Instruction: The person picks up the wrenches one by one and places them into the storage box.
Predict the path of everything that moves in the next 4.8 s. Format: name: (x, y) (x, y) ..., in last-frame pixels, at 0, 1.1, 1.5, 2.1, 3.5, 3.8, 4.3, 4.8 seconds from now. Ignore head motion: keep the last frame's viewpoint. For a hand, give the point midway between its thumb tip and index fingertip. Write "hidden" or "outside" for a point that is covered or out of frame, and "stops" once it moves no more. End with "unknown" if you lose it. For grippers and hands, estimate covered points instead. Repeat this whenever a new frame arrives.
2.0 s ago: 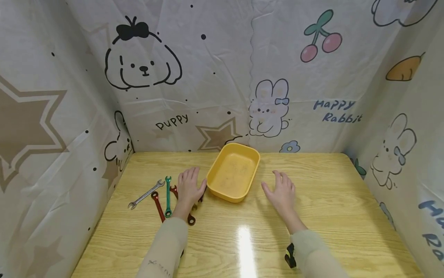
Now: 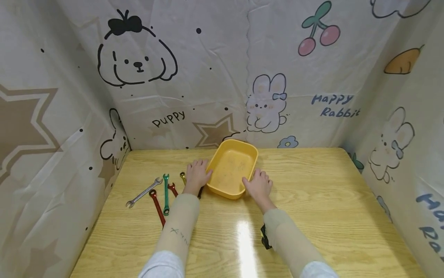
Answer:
yellow plastic storage box: (232, 169) (232, 169) (233, 170) (234, 172) (236, 178) (236, 179) (237, 182) (238, 184)
left hand: (210, 164) (210, 165) (210, 166) (211, 169) (213, 176) (213, 181) (214, 184) (215, 188)
right hand: (248, 174) (248, 174) (249, 174) (249, 176) (253, 179) (254, 181) (255, 182) (257, 183)

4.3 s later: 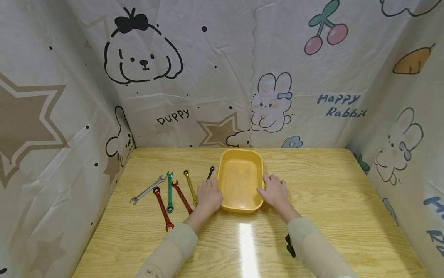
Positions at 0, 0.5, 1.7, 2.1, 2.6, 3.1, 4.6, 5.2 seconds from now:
yellow plastic storage box: (241, 181) (242, 183) (244, 189) (245, 190) (245, 192) (245, 195) stops
left hand: (217, 183) (219, 187) (221, 194) (221, 196) (222, 199) (222, 203) stops
right hand: (259, 181) (260, 183) (263, 189) (264, 190) (264, 192) (265, 196) (264, 193) (265, 190)

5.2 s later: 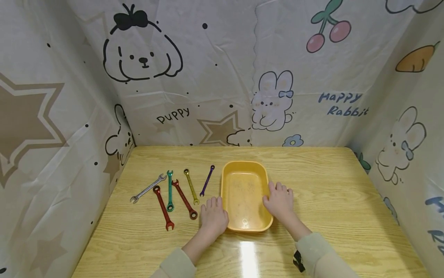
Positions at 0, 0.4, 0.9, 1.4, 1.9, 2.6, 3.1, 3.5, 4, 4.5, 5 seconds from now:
left hand: (222, 205) (222, 205) (222, 205) (223, 203) (218, 190) (210, 179) (209, 175) stops

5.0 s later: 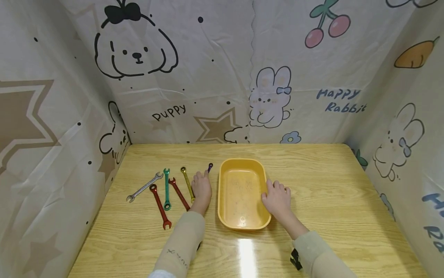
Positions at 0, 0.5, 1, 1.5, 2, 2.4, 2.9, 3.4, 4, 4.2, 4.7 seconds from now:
small purple wrench: (205, 178) (205, 178) (206, 178) (206, 178) (205, 179) (205, 178) (206, 174) (210, 171) (222, 173) (227, 174) (235, 179)
left hand: (207, 173) (207, 173) (207, 174) (206, 173) (206, 176) (206, 175) (209, 171) (212, 169) (224, 171) (228, 172) (235, 176)

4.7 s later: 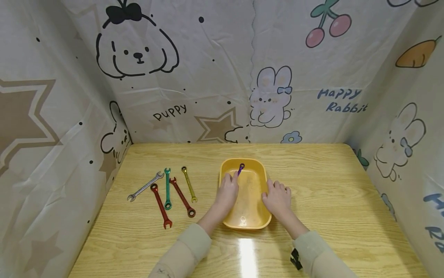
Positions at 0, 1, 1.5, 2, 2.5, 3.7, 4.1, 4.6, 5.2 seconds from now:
small purple wrench: (236, 178) (242, 186) (245, 190) (246, 193) (248, 194) stops
left hand: (236, 176) (241, 182) (244, 185) (246, 188) (248, 189) (249, 192) (249, 192) (250, 191) (242, 189)

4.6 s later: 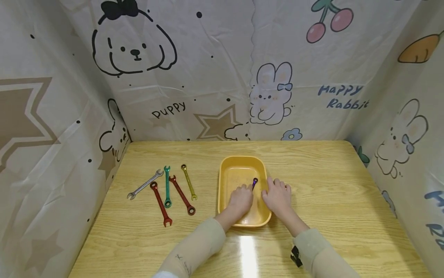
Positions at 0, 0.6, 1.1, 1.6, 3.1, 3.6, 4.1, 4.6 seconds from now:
left hand: (250, 188) (242, 187) (232, 178) (224, 174) (194, 171) (190, 172) stops

